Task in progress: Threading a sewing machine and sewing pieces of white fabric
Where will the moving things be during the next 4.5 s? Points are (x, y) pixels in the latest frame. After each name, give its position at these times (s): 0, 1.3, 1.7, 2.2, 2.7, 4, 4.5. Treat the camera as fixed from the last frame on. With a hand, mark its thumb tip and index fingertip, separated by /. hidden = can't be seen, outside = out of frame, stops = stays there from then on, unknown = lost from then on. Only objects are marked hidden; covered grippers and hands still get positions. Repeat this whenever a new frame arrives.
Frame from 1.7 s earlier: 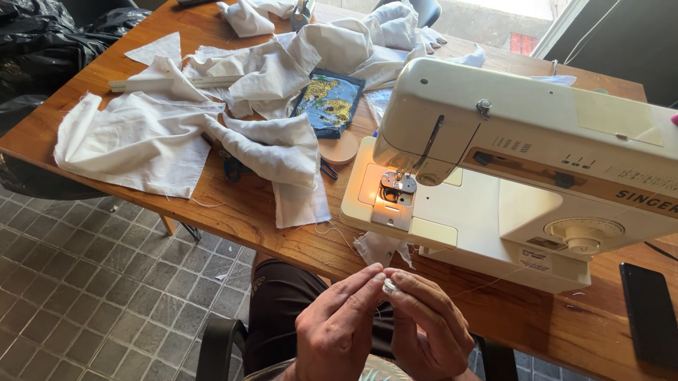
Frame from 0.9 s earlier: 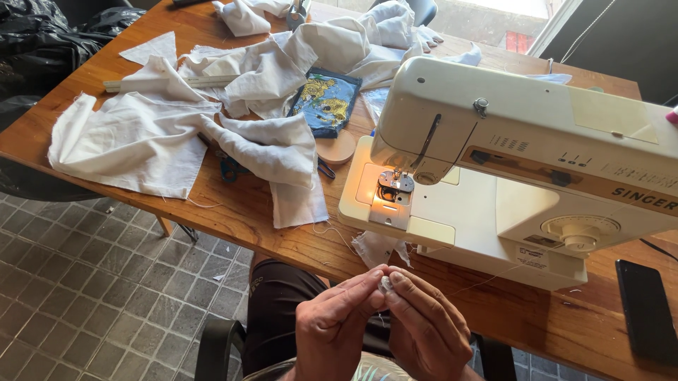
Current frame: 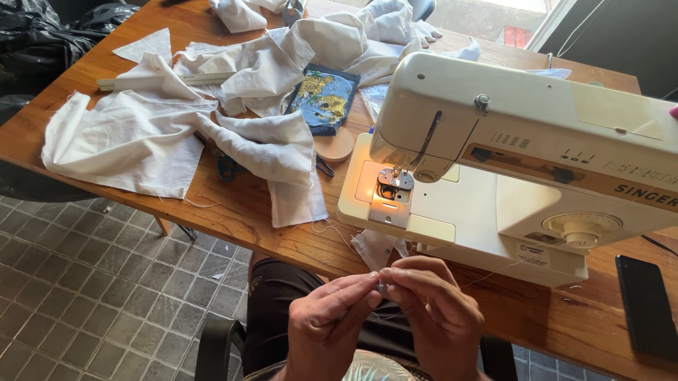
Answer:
small clear plastic bobbin: (381, 288) (376, 287) (376, 286) (381, 305) (423, 312) (661, 257) outside
white sewing thread: (477, 280) (387, 287) (388, 288) (393, 302) (416, 301) outside outside
left hand: (378, 298)/(378, 285) (373, 296)/(370, 275) (378, 299)/(372, 273) (386, 316)/(378, 306) (416, 334)/(426, 320) (655, 274)/(659, 256) outside
right hand: (390, 289)/(388, 274) (390, 284)/(394, 286) (433, 272)/(430, 276) (391, 321)/(386, 287) (421, 336)/(424, 313) (677, 269)/(668, 248) outside

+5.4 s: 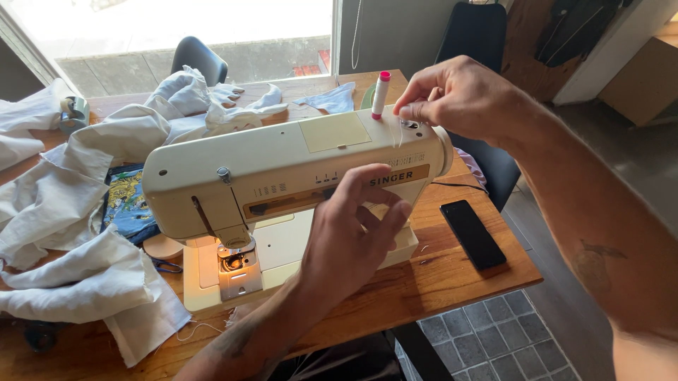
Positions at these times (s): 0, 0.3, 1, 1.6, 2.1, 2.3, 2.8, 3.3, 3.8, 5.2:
white sewing thread: (400, 138) (408, 135) (368, 145) (370, 139) (371, 154) (361, 165) (360, 175) (351, 162) (336, 154) (224, 161)
left hand: (405, 208)/(391, 175) (396, 236)/(376, 190) (351, 311)/(335, 258) (358, 278)/(328, 236) (337, 230)/(343, 235) (370, 231)/(336, 221) (354, 218)/(345, 225) (331, 233)/(327, 242) (348, 176)/(333, 134) (199, 193)/(205, 199)
right hand: (398, 113)/(397, 118) (409, 115)/(407, 117) (375, 140)/(357, 125) (385, 78)/(372, 42) (385, 148)/(360, 135) (376, 160)/(355, 151) (366, 154)/(381, 160) (361, 135)/(362, 134) (333, 119)/(337, 121) (260, 130)/(258, 129)

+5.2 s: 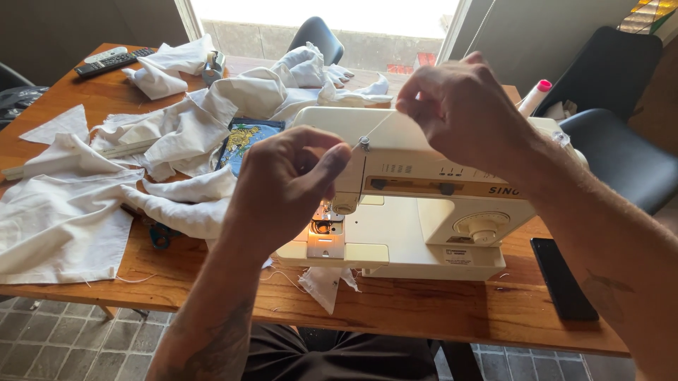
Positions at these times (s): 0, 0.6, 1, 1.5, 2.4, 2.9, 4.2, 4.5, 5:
white sewing thread: (373, 129) (335, 124) (337, 135) (337, 140) (344, 139) (394, 152) (395, 148) (395, 148) (405, 145)
left hand: (348, 152)/(346, 159) (277, 161)/(302, 178) (270, 114)/(285, 121) (282, 128)/(296, 134) (298, 120)/(305, 121) (294, 123)/(300, 127) (295, 123)/(301, 125) (285, 122)/(291, 119) (332, 156)/(306, 101)
right hand: (402, 110)/(401, 109) (419, 83)/(423, 85) (404, 131)/(405, 121) (417, 153)/(424, 156) (450, 156)/(454, 143) (601, 105)/(551, 135) outside/(651, 117) (653, 206)/(626, 139) (565, 217)/(553, 157)

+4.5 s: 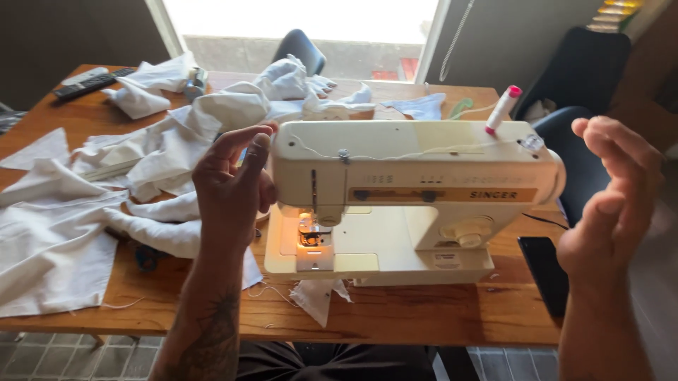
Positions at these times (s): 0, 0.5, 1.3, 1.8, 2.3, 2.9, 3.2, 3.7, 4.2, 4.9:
left hand: (262, 137)/(269, 134) (311, 169)/(281, 117) (197, 188)/(243, 105) (208, 189)/(251, 110) (215, 188)/(251, 110) stops
right hand: (617, 204)/(591, 139) (537, 219)/(523, 160) (618, 298)/(610, 238) (557, 261)/(542, 240) (550, 257)/(533, 242) stops

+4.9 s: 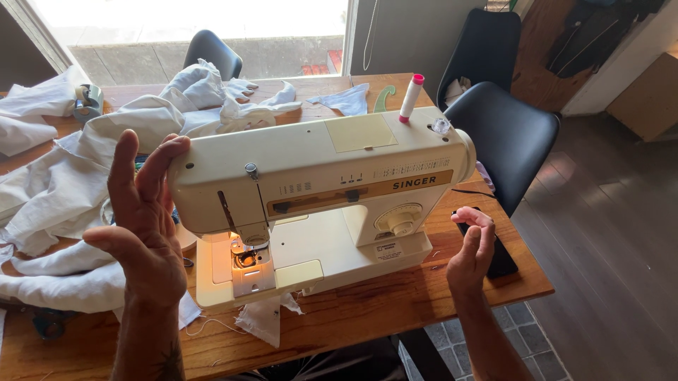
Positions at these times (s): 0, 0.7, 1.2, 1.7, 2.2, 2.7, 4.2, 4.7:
white sewing thread: hidden hidden hidden (397, 107) (324, 104) (242, 141) (266, 168) (251, 164)
left hand: (90, 241)/(131, 139) (93, 238)/(133, 139) (244, 115)/(238, 72) (396, 87)/(383, 67) (304, 93)/(310, 89) (196, 134)/(200, 111) (225, 189)/(247, 174) (215, 206)/(231, 177)
right hand: (478, 229)/(461, 216) (478, 229)/(462, 216) (482, 146)/(476, 135) (410, 124)/(407, 132) (323, 161)/(318, 155) (243, 160)/(237, 169) (290, 155)/(231, 174) (271, 167)/(215, 174)

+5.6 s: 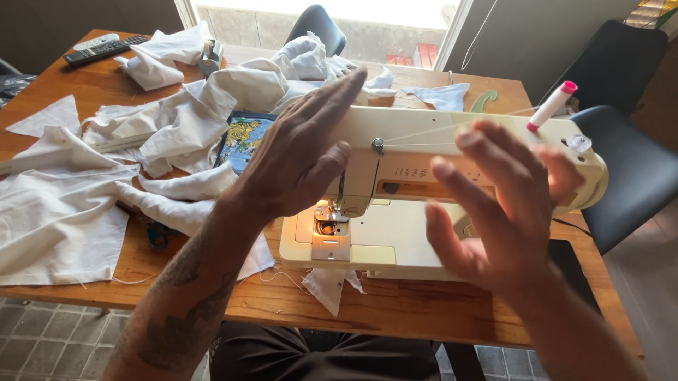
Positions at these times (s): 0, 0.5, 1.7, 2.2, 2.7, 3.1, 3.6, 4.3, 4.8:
left hand: (346, 150)/(364, 80) (347, 147)/(374, 109) (339, 148)/(375, 117) (340, 149)/(375, 118) (339, 149)/(374, 118) (338, 149)/(374, 119) (351, 117)/(382, 118) (323, 98)/(370, 106) (273, 95)/(343, 107)
right hand: (427, 200)/(435, 164) (417, 212)/(443, 170) (420, 218)/(453, 174) (419, 219)/(453, 173) (419, 218)/(453, 173) (435, 223)/(459, 184) (608, 93)/(543, 133) (418, 79)/(416, 156) (323, 104)/(357, 161)

